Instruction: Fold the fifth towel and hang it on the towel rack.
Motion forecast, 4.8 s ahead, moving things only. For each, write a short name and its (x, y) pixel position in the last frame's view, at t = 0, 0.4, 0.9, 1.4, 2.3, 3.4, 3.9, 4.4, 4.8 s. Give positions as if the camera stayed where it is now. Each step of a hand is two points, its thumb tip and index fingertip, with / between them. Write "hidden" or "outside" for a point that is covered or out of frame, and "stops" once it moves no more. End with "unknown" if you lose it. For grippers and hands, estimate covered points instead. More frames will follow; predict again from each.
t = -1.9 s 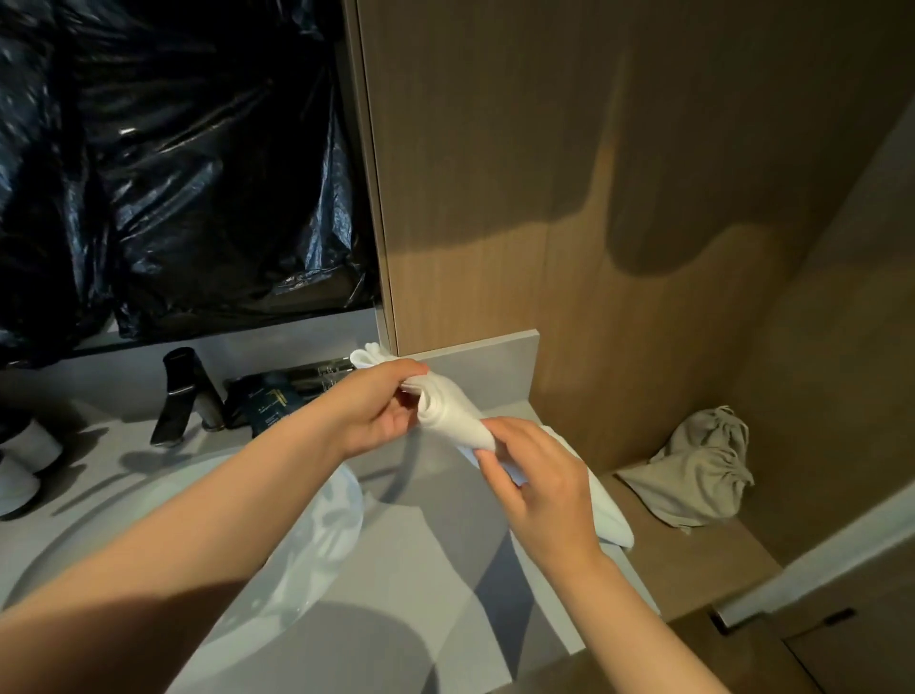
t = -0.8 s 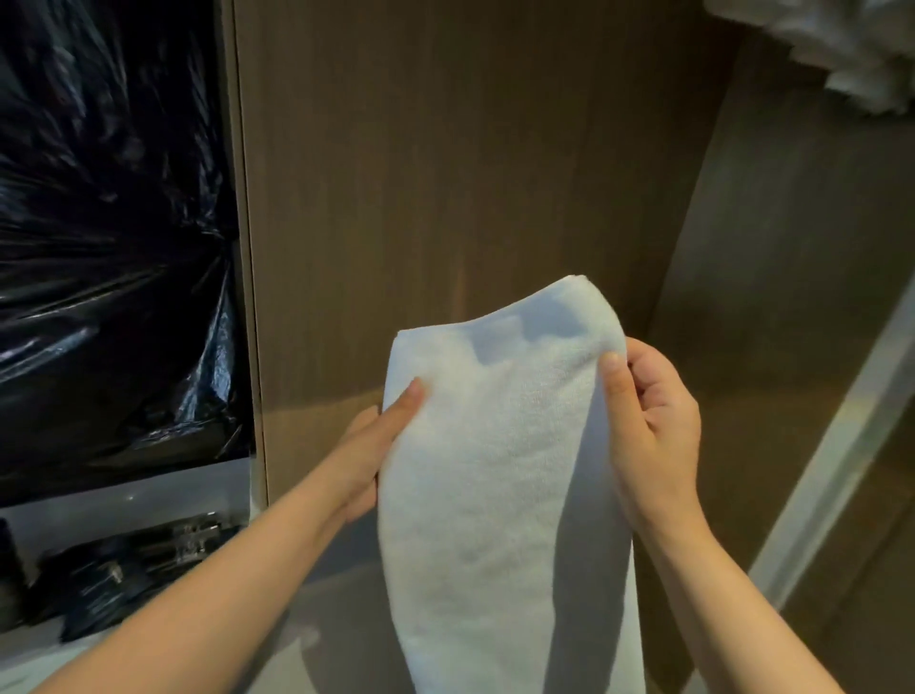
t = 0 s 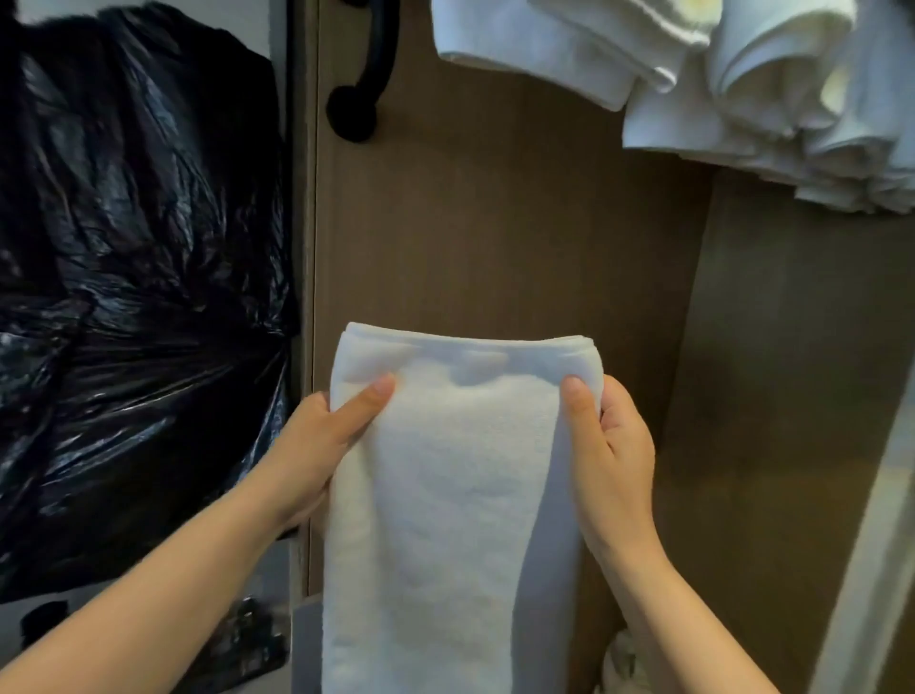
white folded towel: (457, 522) (275, 379) (219, 251) (280, 198) (386, 100) (408, 124) (364, 119) (342, 108) (374, 88)
left hand: (394, 379)/(408, 400) (209, 261)/(246, 277) (136, 79)/(104, 87) (221, 56)/outside outside outside/(358, 28) outside/(335, 9) outside/(332, 5) outside
right hand: (568, 380)/(550, 401) (393, 240)/(413, 295) outside (332, 57)/outside outside outside outside outside outside

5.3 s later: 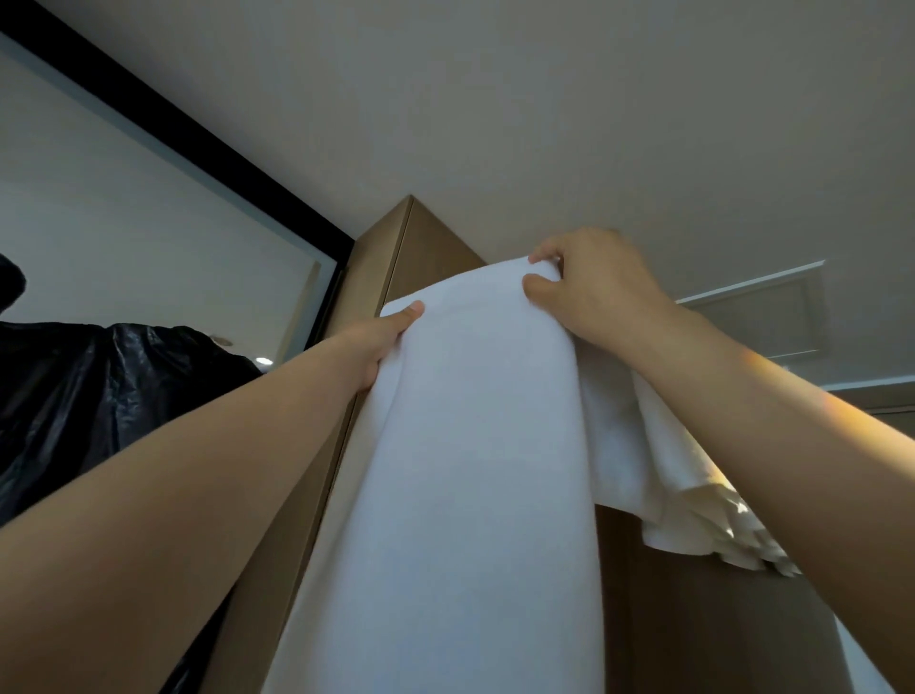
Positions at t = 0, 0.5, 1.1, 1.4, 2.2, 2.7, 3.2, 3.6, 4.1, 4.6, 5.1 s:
white folded towel: (465, 479) (474, 491) (439, 494) (441, 493) (467, 441) (459, 463) (464, 457) (439, 440) (452, 426) (448, 409) (456, 409)
left hand: (427, 306)/(411, 336) (405, 323)/(425, 362) (393, 351)/(396, 387) (391, 345)/(396, 379) (404, 297)/(400, 334) (403, 322)/(397, 363) (410, 354)/(435, 385) (424, 372)/(407, 376) (414, 338)/(406, 362) (418, 325)/(409, 345) (415, 324)/(408, 346)
right hand: (525, 274)/(528, 253) (497, 291)/(536, 277) (515, 317)/(564, 267) (508, 365)/(542, 268) (530, 303)/(523, 245) (501, 327)/(524, 289) (489, 327)/(539, 294) (493, 311)/(531, 271) (508, 295)/(518, 253) (489, 277)/(514, 267) (471, 329)/(518, 290)

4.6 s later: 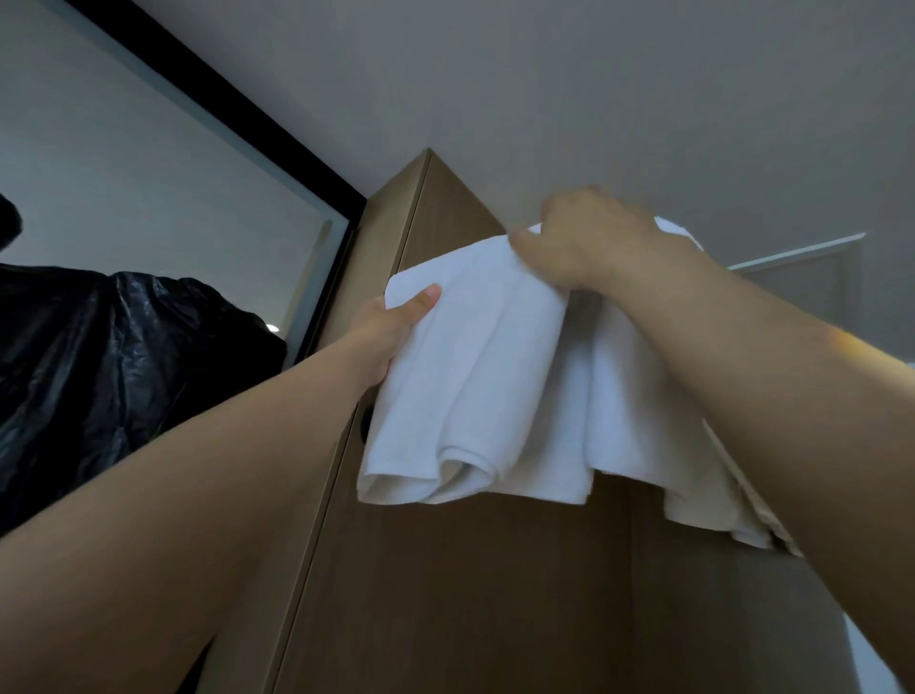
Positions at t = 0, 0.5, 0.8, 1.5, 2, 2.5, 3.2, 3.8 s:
white folded towel: (469, 372) (477, 373) (479, 379) (458, 375) (462, 378) (457, 376) (475, 373) (503, 362)
left hand: (438, 284)/(429, 305) (435, 282)/(427, 306) (441, 325)/(441, 356) (418, 318)/(394, 350) (441, 386)/(398, 373) (425, 376)/(376, 374) (569, 529)/(518, 449) (498, 499)/(511, 420)
right hand: (519, 230)/(544, 222) (497, 286)/(548, 247) (502, 286)/(546, 237) (510, 356)/(571, 292) (558, 435)/(540, 367) (529, 370)/(532, 315) (522, 380)/(498, 391) (636, 403)/(626, 400)

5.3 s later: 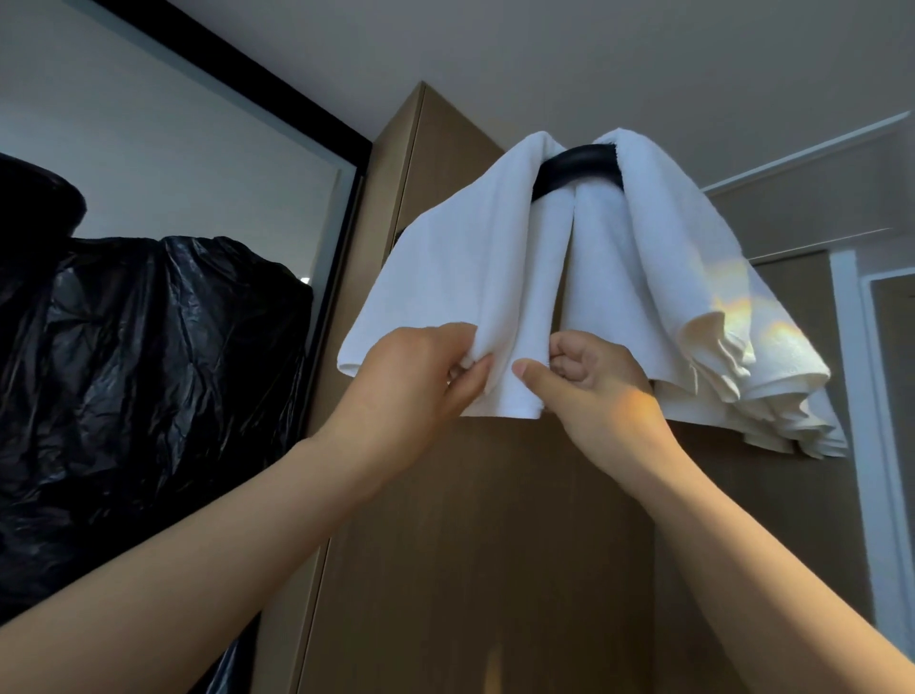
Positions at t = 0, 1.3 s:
left hand: (487, 351)/(448, 378) (407, 358)/(468, 391)
right hand: (515, 358)/(520, 370) (500, 344)/(498, 341)

